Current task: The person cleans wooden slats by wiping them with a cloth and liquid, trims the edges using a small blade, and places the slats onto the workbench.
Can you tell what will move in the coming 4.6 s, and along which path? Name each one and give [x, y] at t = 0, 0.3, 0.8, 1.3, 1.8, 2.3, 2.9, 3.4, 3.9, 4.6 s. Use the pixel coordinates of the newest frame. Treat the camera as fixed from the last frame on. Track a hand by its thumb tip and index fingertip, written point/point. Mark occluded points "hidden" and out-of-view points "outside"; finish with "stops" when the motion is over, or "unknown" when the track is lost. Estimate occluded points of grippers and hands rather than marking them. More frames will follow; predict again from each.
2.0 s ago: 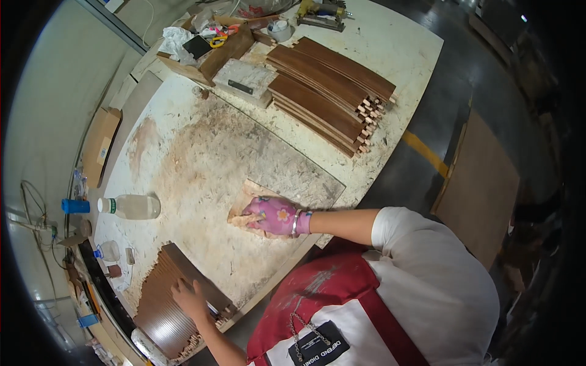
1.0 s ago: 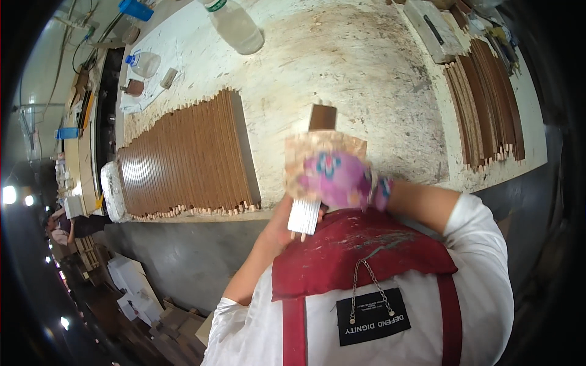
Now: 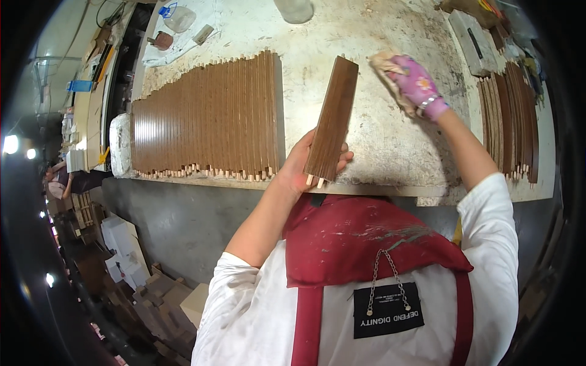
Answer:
beige wiping cloth: [390, 77] [312, 131] [401, 104] [419, 92] [393, 49] [399, 99] [416, 108] stops
brown wooden slat: [332, 119] [336, 96] [344, 106] [351, 89] [346, 92] [333, 87] [269, 115] [236, 108] [232, 116] [234, 96]
left hand: [317, 132]/[342, 135] [312, 126]/[338, 128] [321, 102]/[347, 118] [330, 122]/[306, 88] [318, 143]/[287, 113] [286, 115]/[307, 121] [212, 96]/[241, 107] [194, 89]/[204, 73] [196, 76]/[208, 75] [193, 44]/[192, 43]
right hand: [381, 73]/[381, 70] [335, 155]/[320, 141] [400, 91]/[399, 85] [431, 74]/[429, 68] [387, 56]/[386, 51] [402, 106]/[395, 79] [313, 124]/[299, 93] [248, 127]/[258, 112] [230, 123]/[232, 113] [246, 74]/[226, 98]

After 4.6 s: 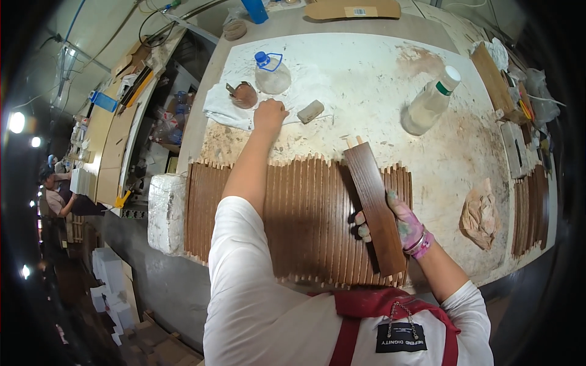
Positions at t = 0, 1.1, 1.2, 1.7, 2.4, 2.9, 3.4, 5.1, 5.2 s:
brown wooden slat: [375, 209] [376, 207] [376, 207] [376, 208] [376, 208] [377, 208] [378, 208] [512, 257] [514, 259]
left hand: [286, 111]/[282, 109] [338, 126]/[334, 130] [340, 127]/[336, 130] [345, 131]/[338, 133] [344, 129]/[338, 132] [345, 132]/[340, 134] [345, 133]/[339, 135] [474, 219]/[478, 201] [473, 227]/[478, 210]
right hand: [393, 190]/[363, 207] [381, 197]/[358, 206] [381, 198]/[358, 206] [383, 196]/[357, 209] [381, 197]/[358, 209] [382, 197]/[359, 213] [383, 195]/[357, 210] [501, 247]/[488, 244] [503, 251]/[489, 246]

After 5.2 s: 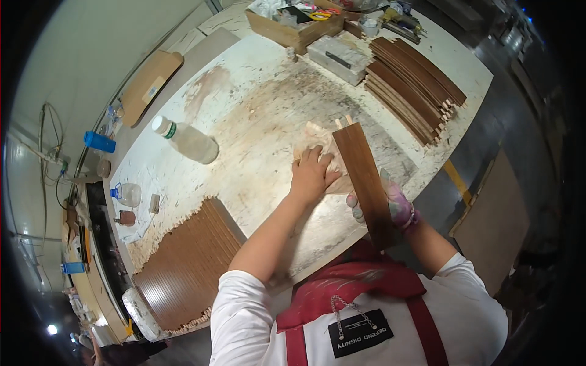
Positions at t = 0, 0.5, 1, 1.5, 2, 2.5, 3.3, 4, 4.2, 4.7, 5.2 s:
beige wiping cloth: [320, 151] [345, 133] [258, 168] [266, 171] [266, 171] [266, 171] [266, 171] [266, 171] [266, 171] [268, 187] [282, 263]
brown wooden slat: [365, 183] [361, 188] [362, 169] [337, 156] [387, 99] [407, 98] [411, 98] [411, 98] [411, 98] hidden hidden
brown wooden slat: hidden hidden hidden hidden hidden hidden hidden [235, 234] [237, 210] [257, 231] [268, 205]
brown wooden slat: hidden hidden hidden hidden hidden hidden [245, 236] [252, 225] [244, 201] [230, 222] [230, 222]
left hand: [335, 173]/[328, 155] [330, 130]/[320, 124] [246, 167]/[244, 167] [362, 160]/[331, 142] [408, 118]/[429, 110] [411, 121]/[435, 117] [234, 264]/[222, 254] [253, 271]/[236, 254] [273, 252]/[240, 231] [253, 260]/[269, 239] [278, 249]/[287, 232]
right hand: [377, 171]/[353, 182] [367, 171]/[348, 185] [370, 170]/[354, 163] [353, 180]/[344, 166] [396, 193]/[392, 180] [390, 190]/[383, 181] [304, 218]/[295, 207] [251, 233]/[247, 221] [248, 232]/[252, 216] [261, 194]/[253, 175] [285, 246]/[273, 236]

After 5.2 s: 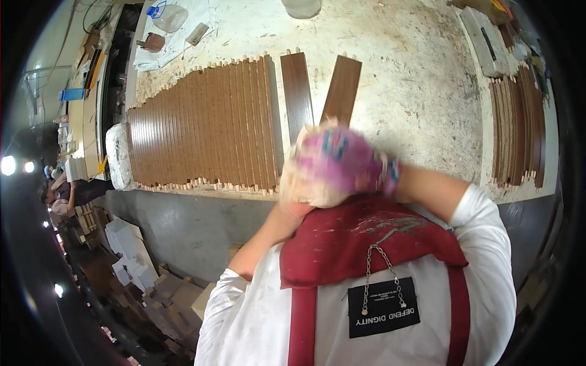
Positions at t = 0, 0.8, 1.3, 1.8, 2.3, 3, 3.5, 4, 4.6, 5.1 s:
beige wiping cloth: [309, 176] [376, 81] [409, 63] [368, 73] [332, 146] [378, 107] [385, 81] [415, 59] stops
brown wooden slat: [339, 105] [322, 120] [331, 129] [351, 143] [337, 139] [334, 130] [320, 109] [334, 125] [329, 86] [353, 69]
left hand: [321, 160]/[339, 147] [296, 139]/[327, 131] [304, 153]/[331, 150] [345, 176]/[334, 151] [325, 166]/[322, 151] [317, 153]/[332, 146] [314, 151]/[315, 132] [320, 172]/[324, 147] [266, 111]/[286, 111] [189, 35]/[189, 36]
right hand: [326, 159]/[318, 141] [383, 64]/[382, 46] [397, 37]/[401, 32] [377, 65]/[363, 70] [343, 130]/[332, 111] [379, 100]/[366, 85] [394, 85]/[392, 59] [349, 118]/[332, 92] [360, 66]/[358, 69] [385, 66]/[381, 65]

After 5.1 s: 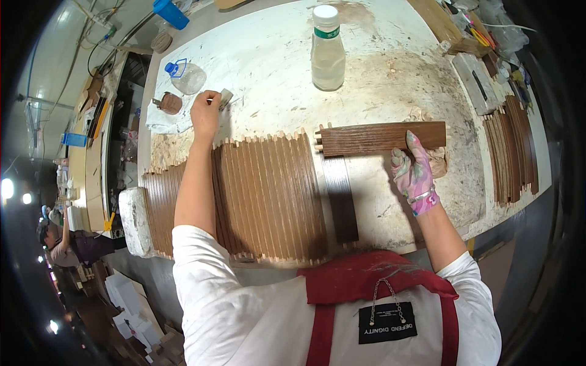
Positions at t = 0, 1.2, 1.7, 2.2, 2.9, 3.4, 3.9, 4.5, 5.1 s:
brown wooden slat: [383, 138] [392, 138] [397, 145] [392, 146] [399, 139] [406, 155] [396, 160] [429, 155] [512, 161]
small grey block: [224, 99] [301, 125] [332, 163] [323, 157] [326, 163] [226, 92] [252, 90] stops
left hand: [219, 95]/[218, 97] [308, 129]/[293, 108] [343, 170]/[322, 155] [334, 161]/[313, 151] [334, 171]/[318, 154] [231, 93]/[222, 82] [410, 119]/[402, 128] [420, 115]/[416, 123] [332, 189]/[335, 165]
right hand: [410, 134]/[406, 133] [421, 143]/[412, 141] [428, 152]/[411, 145] [424, 156]/[408, 148] [428, 150]/[412, 144] [423, 146]/[420, 146] [416, 142]/[405, 146] [456, 208]/[444, 195] [518, 200]/[513, 197]

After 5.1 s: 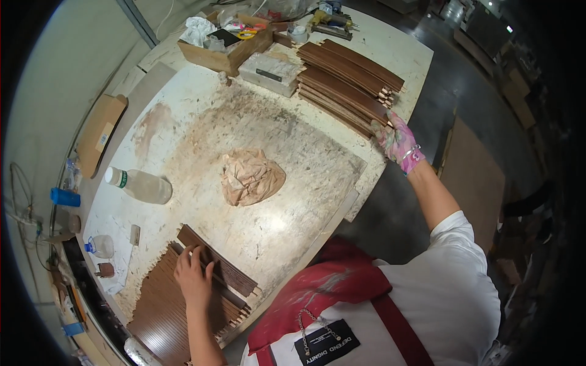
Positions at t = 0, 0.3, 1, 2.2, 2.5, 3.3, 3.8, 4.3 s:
beige wiping cloth: [251, 177] [251, 177] [265, 172] [242, 159] [252, 183] [264, 177] stops
brown wooden slat: [211, 277] [207, 274] [203, 274] [238, 224] [216, 229] [228, 223] [228, 226] [240, 223]
flat dark blade: [269, 75] [269, 75] [269, 75] hidden hidden [273, 68] [257, 93] [270, 247]
left hand: [211, 265]/[200, 250] [206, 277]/[182, 264] [190, 272]/[172, 256] [254, 266]/[217, 262] [235, 266]/[196, 267] [259, 261]/[238, 255] [234, 226]/[221, 213] [252, 219]/[235, 204]
right hand: [388, 114]/[384, 115] [385, 128]/[376, 127] [229, 196]/[228, 188] [237, 155]/[236, 148] [245, 175]/[240, 163] [268, 76]/[273, 66] [259, 102]/[261, 100] [279, 245]/[265, 246]

